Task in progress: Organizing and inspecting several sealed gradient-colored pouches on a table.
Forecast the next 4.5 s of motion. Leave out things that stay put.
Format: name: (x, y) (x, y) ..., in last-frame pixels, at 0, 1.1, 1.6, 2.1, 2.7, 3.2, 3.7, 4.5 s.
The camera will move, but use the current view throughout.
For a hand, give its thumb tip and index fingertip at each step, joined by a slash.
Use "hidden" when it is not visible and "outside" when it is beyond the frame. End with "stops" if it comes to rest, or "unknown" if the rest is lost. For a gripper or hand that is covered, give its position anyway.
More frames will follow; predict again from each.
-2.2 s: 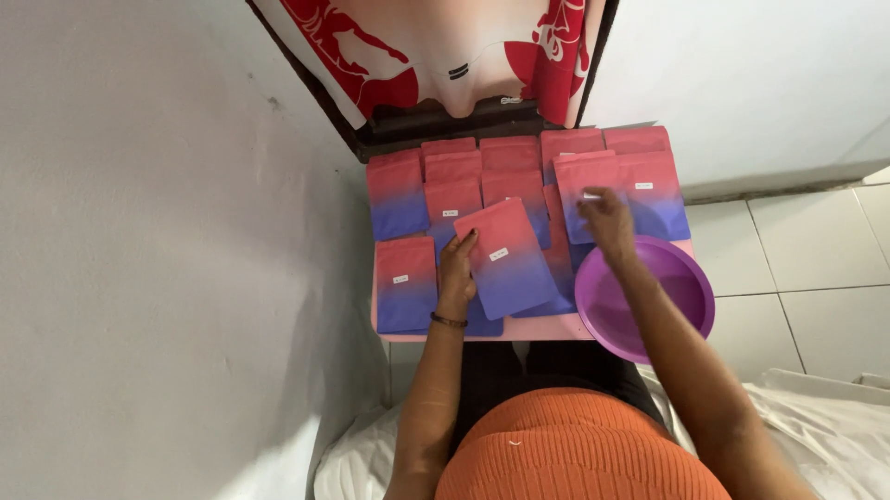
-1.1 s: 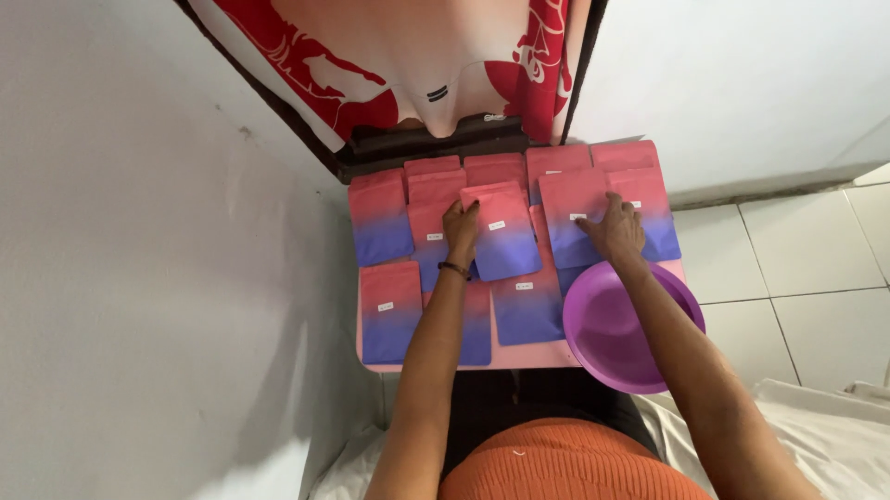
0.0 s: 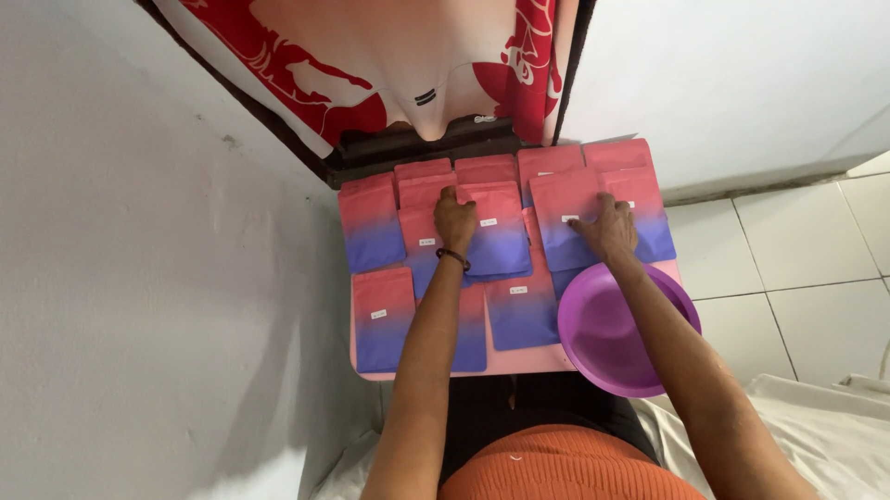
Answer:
pink-to-blue gradient pouch with white label: (494, 228) (491, 194) (495, 185) (493, 183) (489, 183) (493, 182) (500, 179) (500, 179)
left hand: (472, 204)/(457, 193) (462, 180)/(450, 165) (460, 190)/(463, 187) (487, 206)/(483, 196) (516, 223)/(501, 190) (465, 199)/(462, 184) (411, 185)/(406, 168) (413, 185)/(404, 170)
right hand: (569, 223)/(599, 194) (522, 191)/(522, 166) (525, 186)/(524, 167) (526, 192)/(523, 185) (520, 195)/(518, 190) (484, 185)/(481, 177) (462, 177)/(468, 163) (465, 161)/(467, 161)

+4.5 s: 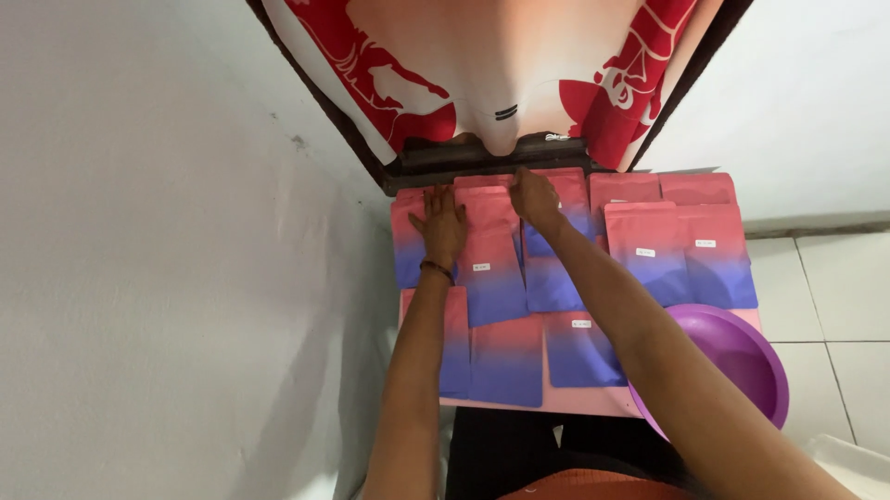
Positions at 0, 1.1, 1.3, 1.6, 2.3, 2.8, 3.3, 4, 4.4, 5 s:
pink-to-blue gradient pouch with white label: (648, 253) (648, 253) (648, 253) (648, 253) (648, 253) (648, 253) (637, 250) (659, 235) (676, 227) (651, 240)
left hand: (459, 205)/(451, 190) (489, 267)/(465, 238) (490, 270)/(469, 240) (493, 274)/(473, 243) (539, 278)/(521, 239) (563, 282)/(548, 247) (609, 260)/(601, 249) (627, 254)/(621, 242) (610, 256)/(604, 246) (603, 259)/(602, 242)
right hand: (514, 186)/(516, 185) (504, 237)/(506, 223) (508, 244)/(507, 226) (511, 248)/(507, 231) (561, 254)/(562, 228) (577, 250)/(574, 229) (663, 243)/(674, 227) (685, 245)/(685, 231) (702, 245)/(707, 230) (684, 246)/(686, 231)

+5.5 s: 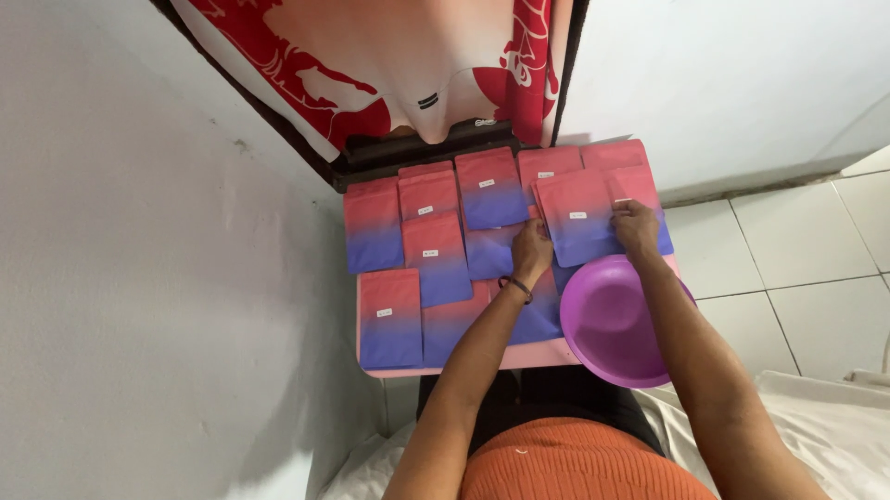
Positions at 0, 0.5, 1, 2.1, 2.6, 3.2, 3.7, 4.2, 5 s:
left hand: (542, 235)/(546, 223) (542, 245)/(542, 228) (449, 280)/(433, 258) (408, 304)/(376, 277) (401, 253)/(355, 234) (396, 239)/(353, 228) (391, 237)/(353, 228) (485, 288)/(478, 261) (477, 298)/(462, 268)
right hand: (610, 219)/(609, 208) (615, 213)/(611, 203) (558, 228)/(558, 208) (434, 311)/(421, 279) (435, 312)/(423, 279) (436, 313)/(424, 282) (449, 291)/(440, 257) (486, 267)/(489, 237) (502, 253)/(491, 232)

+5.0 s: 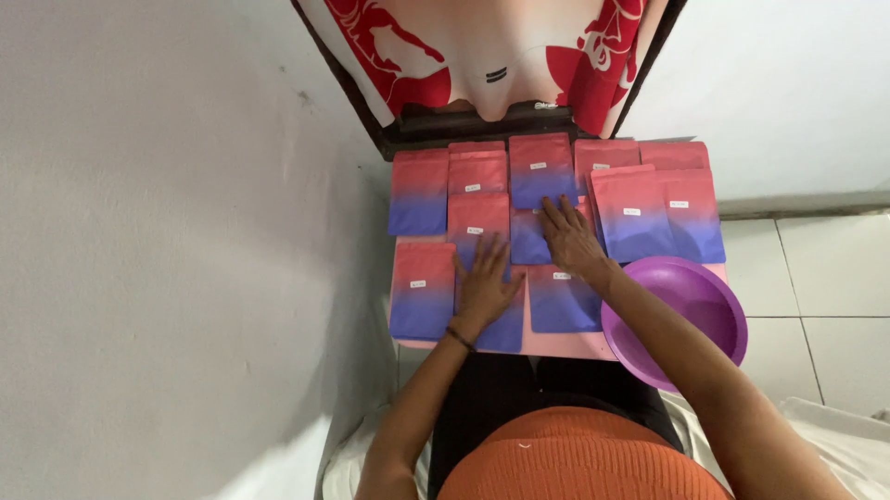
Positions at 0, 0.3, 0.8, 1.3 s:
left hand: (522, 274)/(509, 243) (461, 291)/(441, 261) (457, 295)/(437, 265) (481, 292)/(465, 260)
right hand: (548, 235)/(540, 212) (534, 269)/(530, 236) (527, 281)/(528, 248) (501, 293)/(499, 256)

